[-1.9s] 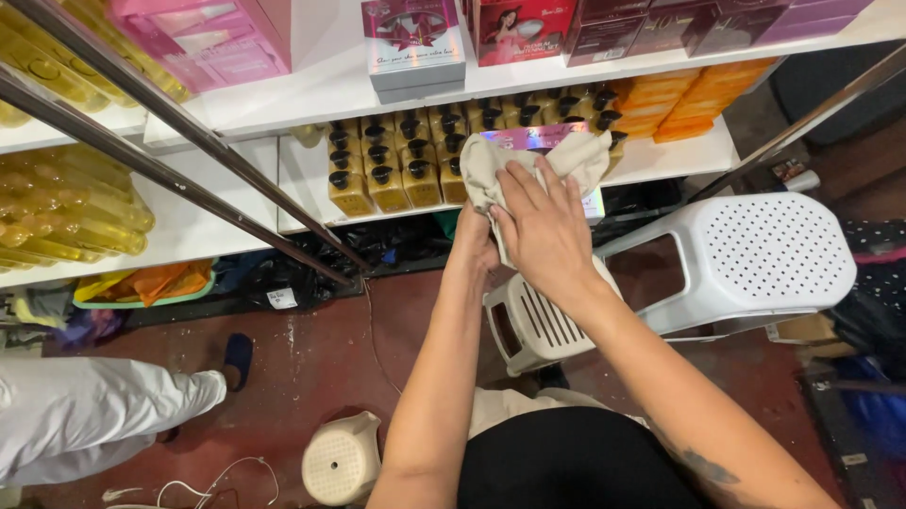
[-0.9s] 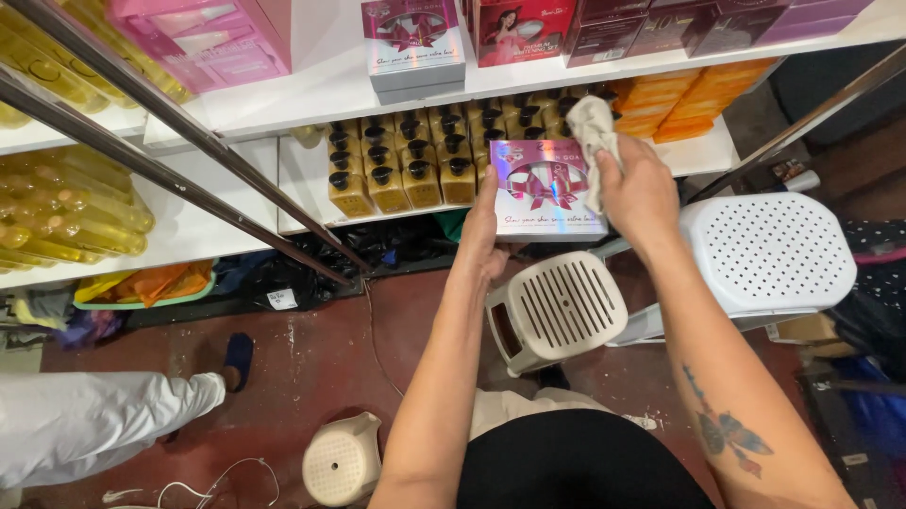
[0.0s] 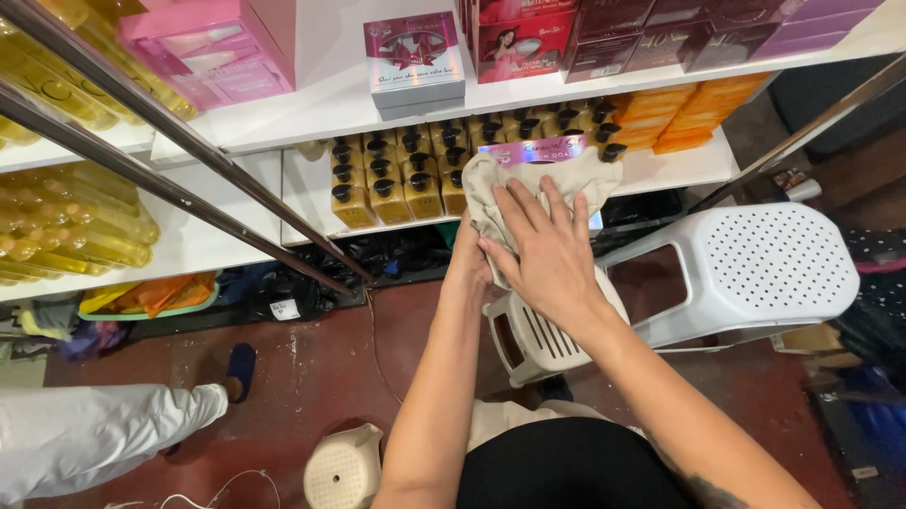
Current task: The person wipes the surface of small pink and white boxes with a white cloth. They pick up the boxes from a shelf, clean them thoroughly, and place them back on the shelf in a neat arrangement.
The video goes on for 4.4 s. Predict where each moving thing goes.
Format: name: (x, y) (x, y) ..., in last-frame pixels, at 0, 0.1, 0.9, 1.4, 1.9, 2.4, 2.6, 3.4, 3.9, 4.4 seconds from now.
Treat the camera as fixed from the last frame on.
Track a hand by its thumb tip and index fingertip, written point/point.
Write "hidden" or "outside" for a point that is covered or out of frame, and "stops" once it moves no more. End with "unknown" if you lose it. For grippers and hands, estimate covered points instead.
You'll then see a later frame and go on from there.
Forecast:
white cloth: (535, 184) (534, 184) (542, 158) (617, 140) (507, 178) (570, 168) (605, 171) (508, 165) (585, 167) (508, 147)
pink and white holographic box: (538, 173) (537, 173) (516, 192) (519, 178) (512, 155) (509, 182) (494, 170) (509, 165) (505, 177) (493, 181)
left hand: (481, 192)/(504, 185) (480, 193)/(503, 184) (481, 182)/(502, 182) (486, 190)/(497, 187) (469, 189)/(481, 175) (468, 188)/(474, 185) (451, 180)/(458, 180) (463, 190)/(476, 179) (456, 181)/(470, 181) (456, 176)/(473, 175)
right hand: (487, 243)/(501, 188) (486, 242)/(502, 186) (548, 181)/(562, 147) (621, 139)/(628, 112) (481, 221)/(491, 173) (571, 159)/(572, 144) (613, 149)/(614, 135) (481, 209)/(484, 164) (592, 157)/(601, 133) (524, 156)/(530, 108)

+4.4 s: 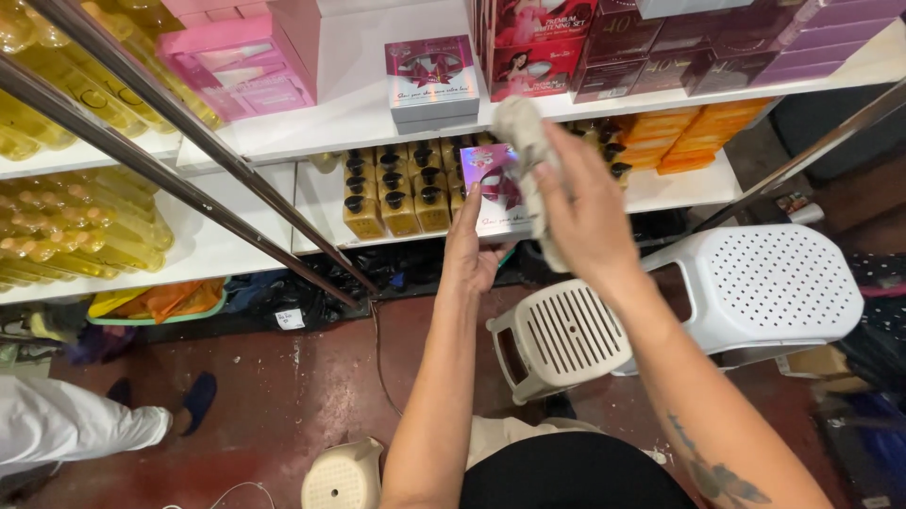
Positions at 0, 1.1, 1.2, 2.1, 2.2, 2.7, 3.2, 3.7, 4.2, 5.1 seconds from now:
white cloth: (527, 158) (581, 178) (602, 188) (555, 191) (577, 197) (489, 161) (502, 153) (582, 176) (483, 200) (546, 148)
pink and white holographic box: (507, 192) (506, 191) (500, 188) (501, 195) (496, 191) (484, 188) (484, 191) (483, 186) (505, 189) (501, 184)
left hand: (472, 186)/(488, 186) (459, 195)/(475, 194) (453, 192)/(471, 192) (464, 199)/(471, 198) (455, 197)/(464, 196) (473, 203)/(478, 193) (460, 202)/(471, 191) (442, 197)/(453, 192) (464, 207)/(482, 202) (462, 193)/(475, 189)
right hand: (542, 167)/(548, 123) (590, 177)/(597, 153) (613, 175)/(623, 155) (556, 173)/(559, 155) (588, 172)/(589, 167) (493, 188)/(500, 147) (488, 182)/(488, 152) (594, 155)/(582, 150) (479, 253)/(473, 204) (557, 165)/(567, 116)

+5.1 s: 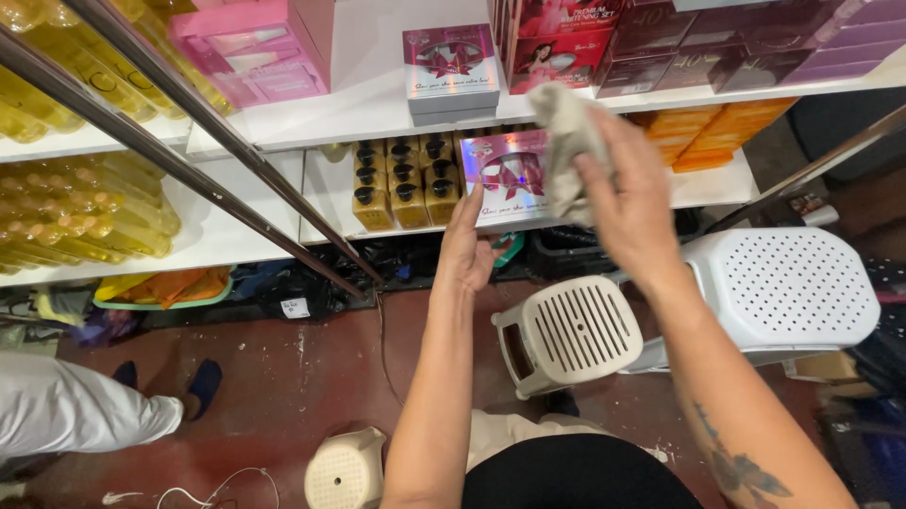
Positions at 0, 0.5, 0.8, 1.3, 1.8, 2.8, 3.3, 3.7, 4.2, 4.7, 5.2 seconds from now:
white cloth: (568, 144) (492, 174) (499, 167) (570, 159) (541, 173) (539, 240) (517, 199) (503, 154) (503, 133) (505, 135) (534, 104)
pink and white holographic box: (515, 180) (518, 171) (517, 172) (522, 187) (510, 180) (474, 161) (458, 120) (453, 67) (456, 52) (458, 51) (452, 40)
left hand: (476, 188)/(488, 185) (470, 198)/(487, 188) (474, 198)/(487, 187) (479, 195)/(489, 191) (481, 188)/(491, 188) (425, 171)/(428, 166) (439, 144)/(409, 136) (457, 104)/(396, 80) (448, 72)/(406, 64) (449, 69)/(410, 58) (465, 72)/(399, 37)
right hand: (579, 162)/(591, 112) (485, 215)/(481, 177) (493, 192)/(490, 159) (583, 148)/(582, 124) (546, 187)/(553, 150) (536, 194)/(532, 169) (509, 163)/(511, 127) (499, 112)/(507, 78) (499, 86)/(505, 64) (504, 90)/(508, 68) (525, 103)/(552, 57)

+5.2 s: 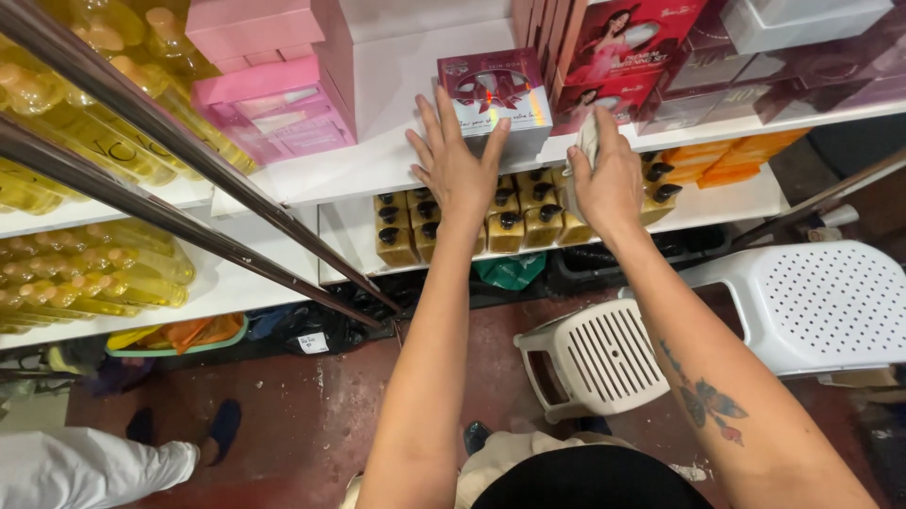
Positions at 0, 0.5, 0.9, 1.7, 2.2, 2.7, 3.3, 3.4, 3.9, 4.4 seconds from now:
white cloth: (583, 153) (682, 148) (793, 124) outside outside outside outside outside outside outside
left hand: (509, 125)/(436, 91) (617, 138)/(559, 88) (728, 120)/(663, 59) (863, 24)/outside outside outside outside outside outside (826, 41)/(843, 57)
right hand: (573, 152)/(602, 104) (664, 155)/(712, 103) (768, 129)/(850, 60) (885, 58)/outside (893, 26)/outside (895, 41)/outside outside outside outside outside

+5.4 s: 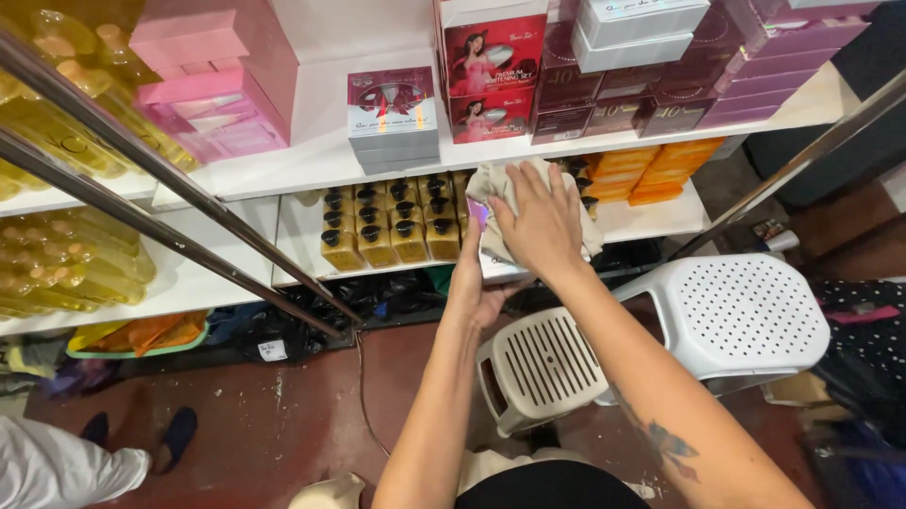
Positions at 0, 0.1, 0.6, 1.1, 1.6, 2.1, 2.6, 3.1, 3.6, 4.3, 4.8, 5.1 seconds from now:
white cloth: (527, 201) (516, 212) (500, 221) (485, 234) (525, 245) (494, 222) (567, 205) (559, 298) (490, 241) (476, 238) (496, 246) (550, 220)
pink and white holographic box: (518, 229) (516, 233) (505, 227) (480, 237) (466, 226) (490, 223) (498, 221) (494, 220) (504, 224) (484, 231) (458, 231) (459, 229)
left hand: (470, 219)/(505, 220) (463, 222)/(498, 223) (453, 229)/(489, 224) (432, 231)/(470, 226) (419, 221)/(451, 220) (447, 233)/(465, 219) (440, 217)/(470, 217) (439, 215)/(477, 215) (439, 238)/(475, 235) (433, 244)/(463, 232) (399, 231)/(436, 231) (394, 226)/(438, 226)
right hand: (490, 204)/(510, 168) (482, 228)/(502, 185) (473, 225)/(490, 190) (449, 261)/(465, 217) (532, 271)/(532, 229) (454, 246)/(474, 197) (576, 170)/(535, 173) (595, 249)/(556, 246) (440, 290)/(443, 235) (425, 268)/(431, 222) (506, 291)/(491, 242) (548, 243)/(558, 204)

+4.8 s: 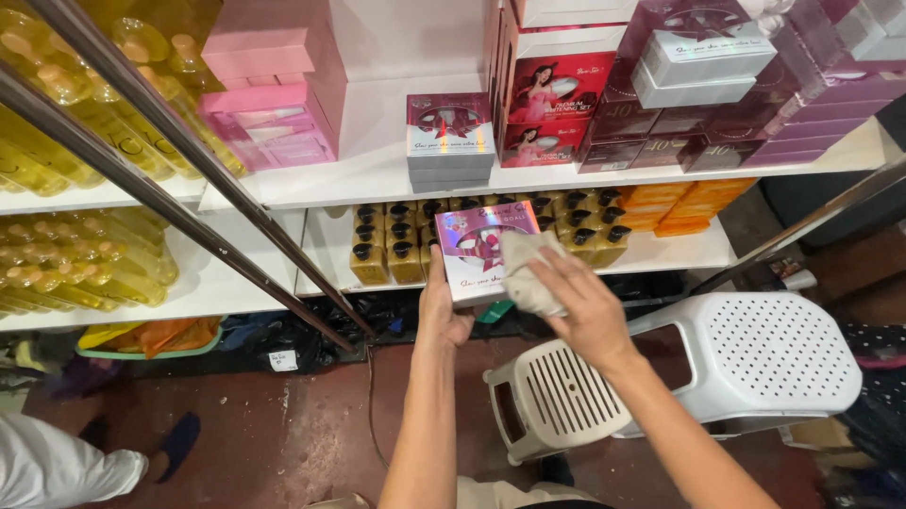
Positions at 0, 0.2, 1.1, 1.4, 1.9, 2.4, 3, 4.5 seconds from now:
white cloth: (532, 269) (589, 246) (501, 207) (509, 234) (516, 269) (599, 241) (473, 245) (508, 216)
pink and white holographic box: (490, 252) (493, 250) (490, 254) (493, 257) (504, 245) (471, 228) (479, 239) (450, 117)
left hand: (432, 248)/(467, 251) (430, 242)/(471, 246) (458, 257)/(473, 250) (459, 257)/(474, 250) (458, 247)/(482, 245) (417, 231)/(441, 228) (438, 251)/(447, 241) (405, 109)/(423, 119)
right hand: (539, 314)/(530, 264) (585, 269)/(598, 231) (483, 198)/(515, 178) (471, 242)/(500, 202) (522, 317)/(501, 266) (585, 241)/(600, 211) (432, 260)/(453, 219) (492, 190)/(522, 151)

